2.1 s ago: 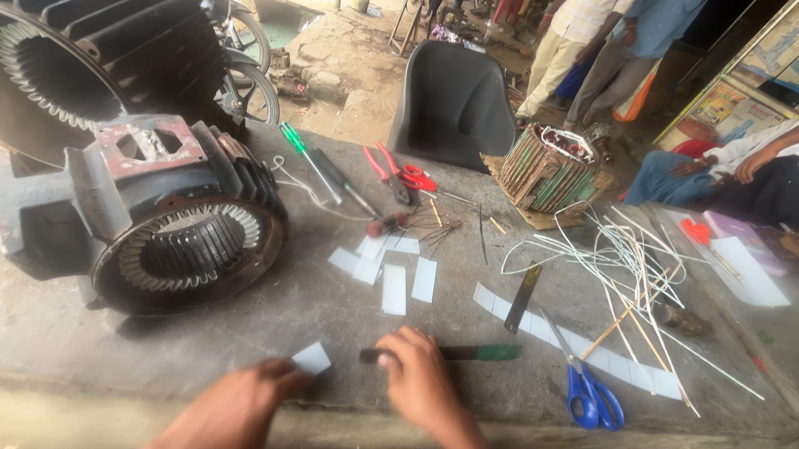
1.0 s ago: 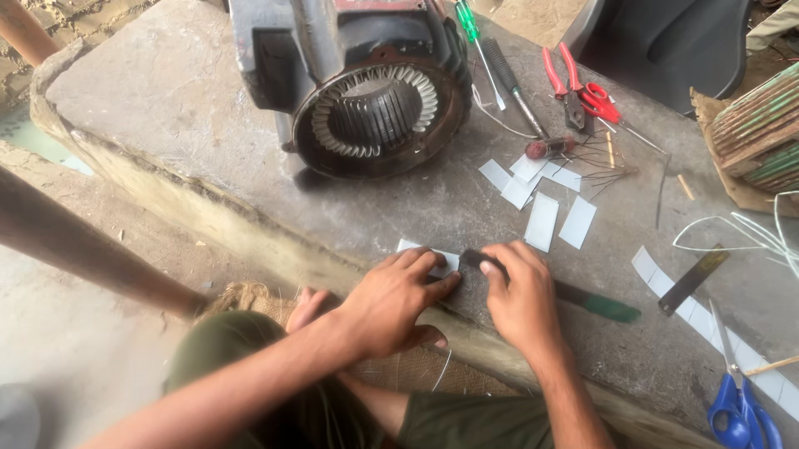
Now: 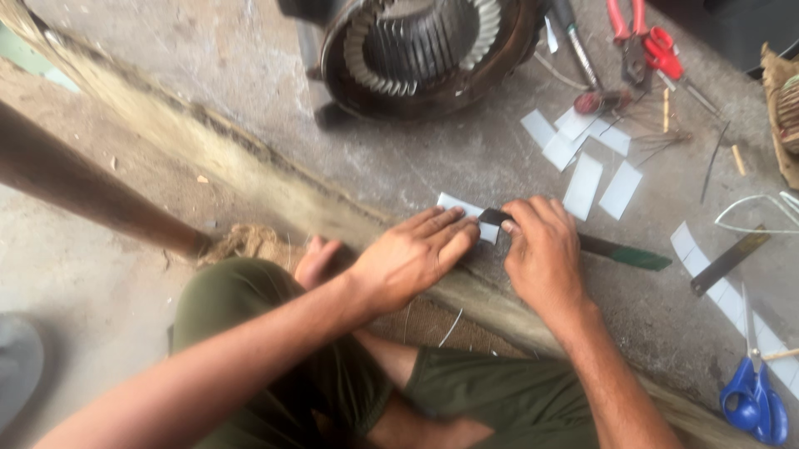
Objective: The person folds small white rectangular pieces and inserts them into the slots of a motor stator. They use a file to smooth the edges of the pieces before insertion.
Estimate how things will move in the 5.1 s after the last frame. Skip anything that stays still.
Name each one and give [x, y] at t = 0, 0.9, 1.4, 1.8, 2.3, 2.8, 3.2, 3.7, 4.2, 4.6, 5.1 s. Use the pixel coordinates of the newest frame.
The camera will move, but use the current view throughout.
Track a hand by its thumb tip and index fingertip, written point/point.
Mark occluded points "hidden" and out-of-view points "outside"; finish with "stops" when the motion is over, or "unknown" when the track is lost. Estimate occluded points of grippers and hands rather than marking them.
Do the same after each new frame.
flat dark file with green handle: [576, 241] [591, 250] [575, 246] [570, 225] stops
small white rectangular insulation piece: [468, 217] [467, 211] [464, 215] [462, 251] [466, 233] [448, 242] [454, 248] [449, 244] [425, 190] [437, 124] [424, 114]
left hand: [443, 257]/[477, 224] [446, 253]/[478, 215] [456, 268]/[489, 233] [459, 274]/[480, 260] [444, 225]/[454, 200] [420, 226]/[435, 202] [422, 239]/[433, 228] [405, 244]/[414, 236] [396, 199]/[405, 184] [373, 176]/[384, 161] [379, 184]/[395, 165]
right hand: [518, 228]/[507, 218] [526, 245]/[513, 236] [511, 222]/[505, 207] [518, 205]/[528, 180] [482, 225]/[481, 226] [443, 234]/[450, 232] [430, 255]/[435, 229] [423, 249]/[429, 237] [424, 194]/[433, 188] [422, 103]/[432, 102] [419, 100]/[428, 87]

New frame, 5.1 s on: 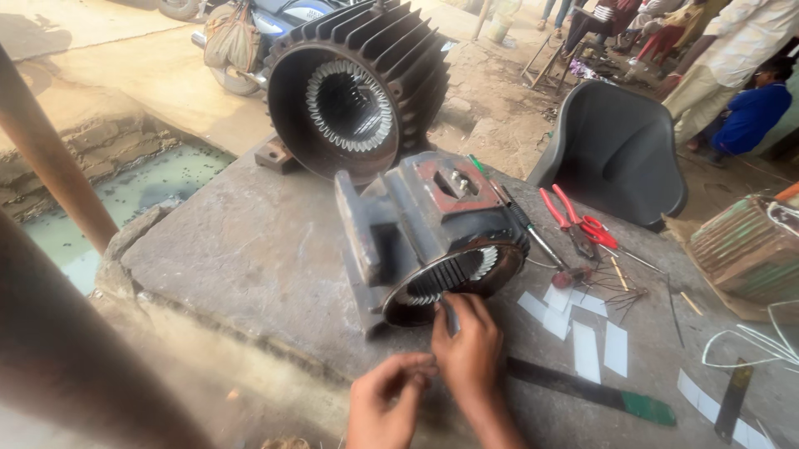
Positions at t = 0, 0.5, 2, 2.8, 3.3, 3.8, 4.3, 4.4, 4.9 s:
small white rectangular insulation piece: [448, 316] [450, 307] [443, 303] [443, 300] [449, 298] [447, 294] hidden hidden hidden
left hand: [418, 381]/[430, 361] [419, 374]/[426, 360] [424, 381]/[423, 365] [432, 384]/[432, 369] [434, 382]/[435, 367] [433, 378]/[434, 364] [438, 377]/[436, 365] [438, 376]/[437, 364] [428, 375]/[427, 362]
right hand: [442, 305]/[447, 295] [443, 294]/[446, 289] [438, 304]/[444, 308] [449, 342]/[443, 309] [454, 314]/[455, 301] [446, 300]/[450, 301] [449, 295]/[449, 289] [447, 293]/[450, 290] [456, 294]/[448, 275]

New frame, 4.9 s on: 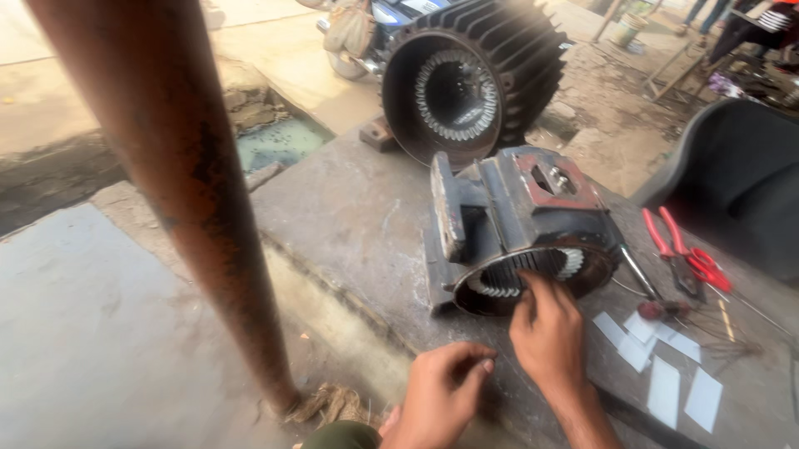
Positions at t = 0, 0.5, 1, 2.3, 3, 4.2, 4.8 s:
small white rectangular insulation piece: [663, 392] [663, 392] [663, 392] hidden [655, 395] [734, 408] outside
left hand: [483, 366]/[484, 354] [482, 368]/[484, 356] [482, 372]/[484, 360] [480, 376]/[480, 365] [489, 395]/[499, 377] [603, 412]/[611, 391] outside
right hand: [528, 296]/[523, 275] [503, 277]/[505, 275] [511, 278]/[509, 275] [643, 366]/[652, 342] [657, 411]/[667, 375] [728, 404]/[731, 394] outside

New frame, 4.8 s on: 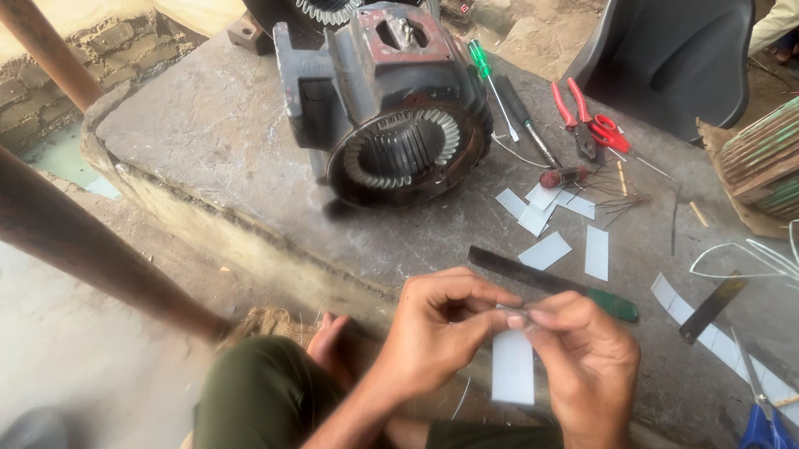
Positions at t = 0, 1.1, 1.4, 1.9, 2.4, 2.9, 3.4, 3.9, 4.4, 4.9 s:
small white rectangular insulation piece: [513, 357] [506, 359] [501, 352] [504, 353] [496, 330] [491, 334] [489, 337] [471, 357] [514, 331] [476, 357]
left hand: [516, 317]/[518, 300] [510, 326]/[520, 302] [504, 315]/[513, 297] [504, 317]/[520, 298] [490, 302]/[497, 283] [494, 305]/[499, 278] [487, 300]/[498, 290] [469, 338]/[469, 331] [463, 373]/[464, 349] [469, 332]/[474, 306]
right hand: [527, 324]/[537, 328] [551, 316]/[555, 308] [538, 320]/[547, 304] [541, 316]/[550, 310] [528, 305]/[540, 290] [528, 298]/[534, 292] [532, 302]/[531, 296] [495, 337]/[501, 339] [523, 329]/[524, 313] [492, 337]/[499, 305]

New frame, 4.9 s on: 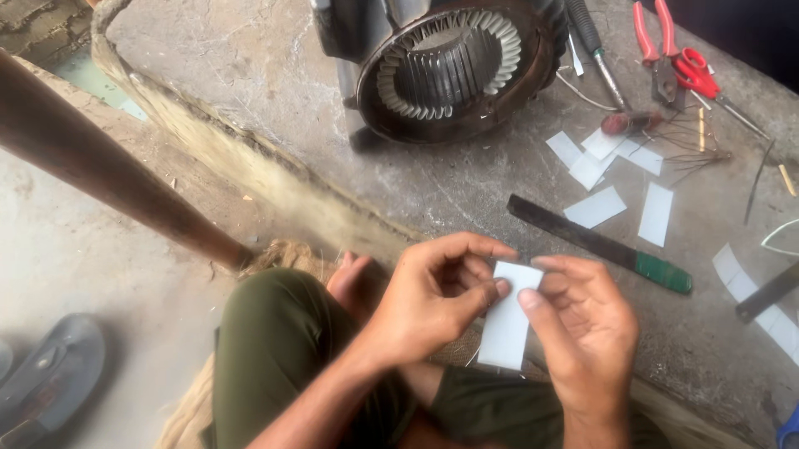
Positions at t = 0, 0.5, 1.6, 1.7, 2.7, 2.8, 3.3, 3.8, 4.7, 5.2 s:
small white rectangular insulation piece: [509, 316] [508, 342] [505, 348] [506, 349] [505, 347] [507, 346] [515, 350] [516, 337] [509, 293] [462, 207]
left hand: [503, 287]/[512, 260] [516, 302]/[520, 285] [502, 316]/[520, 297] [503, 316]/[522, 296] [506, 309]/[521, 291] [507, 311]/[522, 294] [513, 310]/[534, 294] [515, 302]/[531, 281] [491, 281]/[502, 273] [487, 252]/[499, 239]
right hand: [527, 295]/[540, 262] [536, 307]/[545, 306] [528, 328]/[540, 304] [534, 320]/[542, 303] [540, 319]/[552, 308] [544, 316]/[556, 310] [555, 309]/[564, 307] [550, 302]/[559, 297] [539, 295]/[533, 281] [533, 228]/[542, 212]

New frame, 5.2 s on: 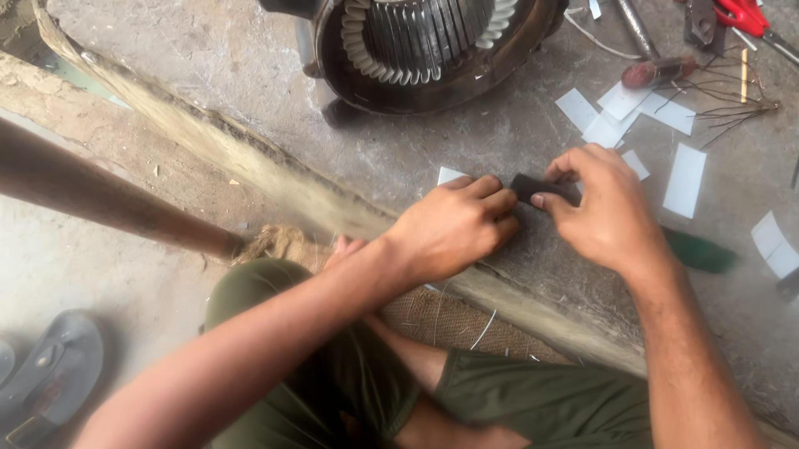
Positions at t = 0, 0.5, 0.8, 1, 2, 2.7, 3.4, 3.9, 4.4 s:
flat dark file with green handle: [623, 223] [601, 237] [597, 210] [600, 215] [670, 291] [625, 228] [622, 226] [641, 260] [624, 212]
small white rectangular insulation piece: [459, 182] [468, 191] [471, 194] [473, 192] [491, 201] [487, 189] [490, 195] [494, 192] [494, 189]
left hand: [489, 232]/[502, 217] [473, 276]/[498, 212] [468, 255]/[502, 212] [471, 251]/[505, 210] [456, 233]/[472, 242] [506, 282]/[524, 213] [495, 278]/[513, 214] [497, 273]/[513, 212] [485, 267]/[517, 215]
right hand: [541, 201]/[552, 183] [521, 213]/[520, 203] [524, 181]/[519, 172] [527, 178]/[526, 167] [576, 251]/[576, 236] [543, 188]/[537, 173] [555, 213]/[536, 201] [565, 216]/[559, 199] [543, 174]/[541, 158]

